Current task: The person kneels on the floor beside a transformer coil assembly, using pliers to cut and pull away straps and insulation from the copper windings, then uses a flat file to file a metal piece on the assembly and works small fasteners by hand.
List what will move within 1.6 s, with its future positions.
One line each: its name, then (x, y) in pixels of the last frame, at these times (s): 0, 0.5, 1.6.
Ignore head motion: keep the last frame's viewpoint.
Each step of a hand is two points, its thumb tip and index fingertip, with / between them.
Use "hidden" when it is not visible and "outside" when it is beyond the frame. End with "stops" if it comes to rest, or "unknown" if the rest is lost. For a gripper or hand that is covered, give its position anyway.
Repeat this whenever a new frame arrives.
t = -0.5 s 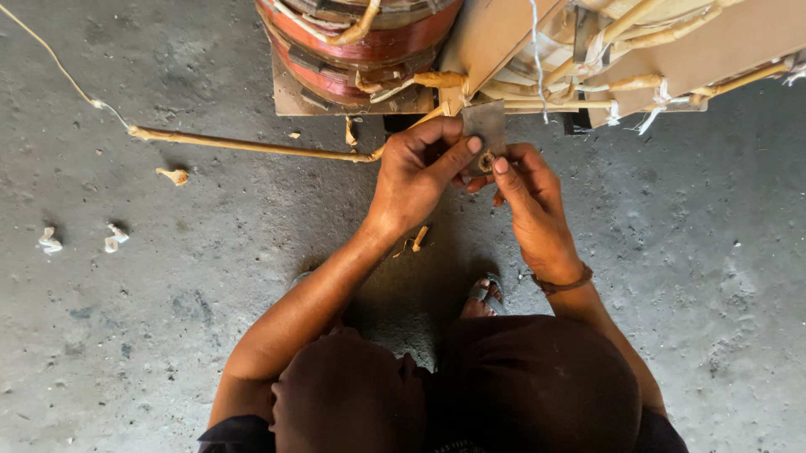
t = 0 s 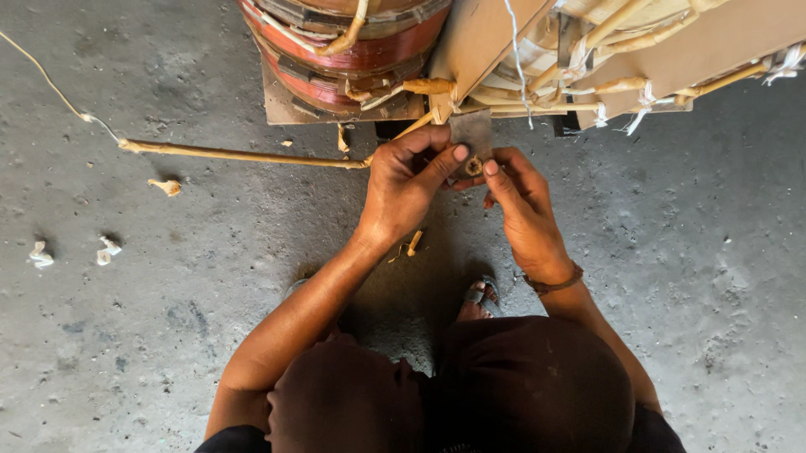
left hand: (461, 152)/(460, 155) (453, 147)/(462, 136) (437, 138)/(452, 169)

